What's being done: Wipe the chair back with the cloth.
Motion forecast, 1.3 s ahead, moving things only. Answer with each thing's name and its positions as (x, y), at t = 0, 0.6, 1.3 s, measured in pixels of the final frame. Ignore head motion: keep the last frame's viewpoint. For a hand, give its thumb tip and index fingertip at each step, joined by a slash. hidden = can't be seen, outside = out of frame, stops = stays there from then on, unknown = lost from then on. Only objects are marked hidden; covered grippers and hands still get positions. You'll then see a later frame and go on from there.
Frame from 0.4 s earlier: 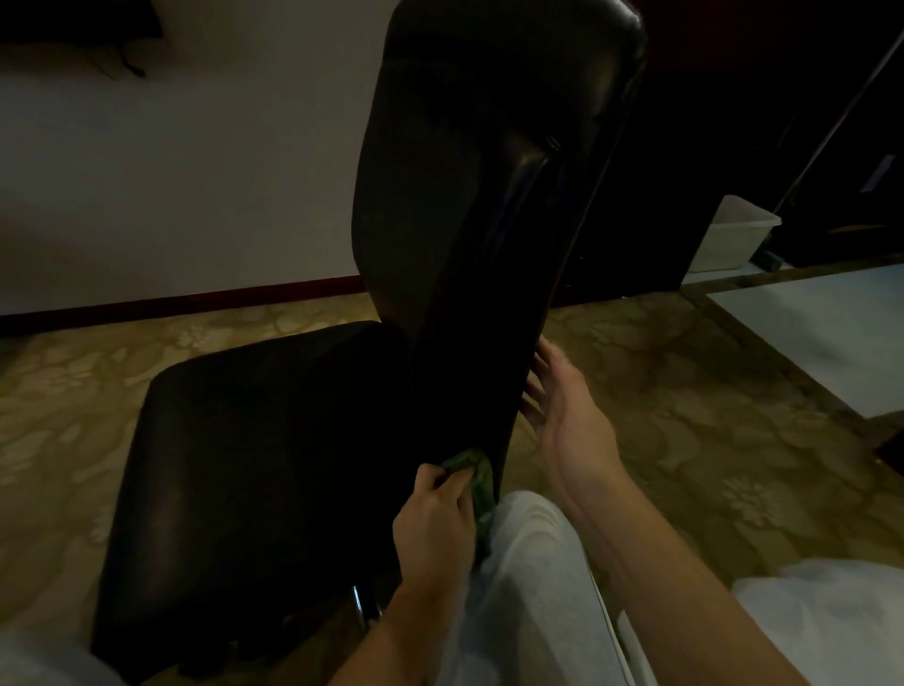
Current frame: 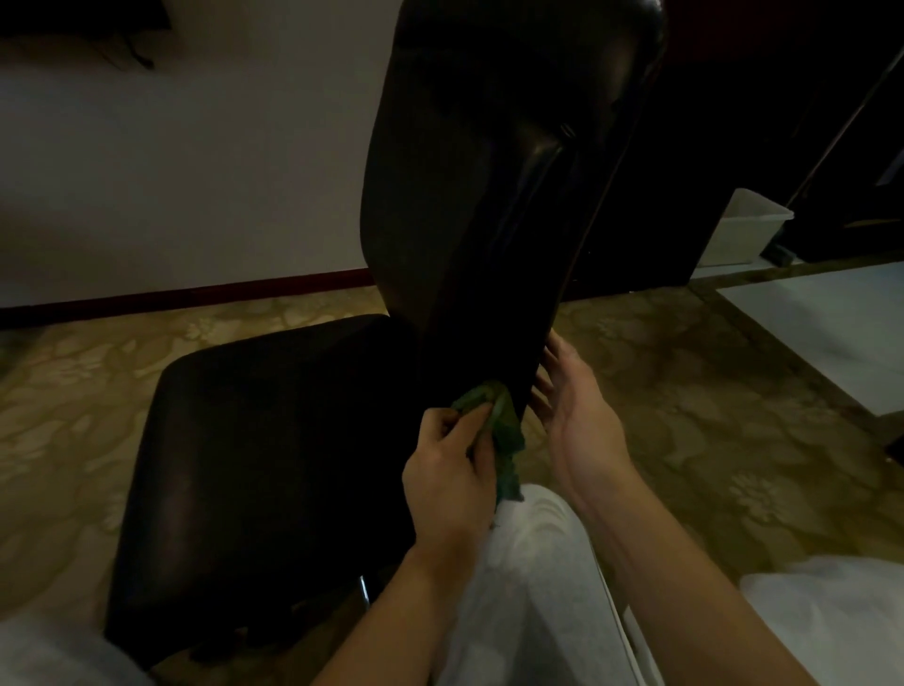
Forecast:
green cloth: (496, 424) (477, 426) (457, 499)
left hand: (483, 431)/(482, 403) (461, 434)/(465, 410) (447, 498)/(455, 477)
right hand: (558, 346)/(532, 318) (547, 396)/(529, 358) (549, 408)/(529, 364)

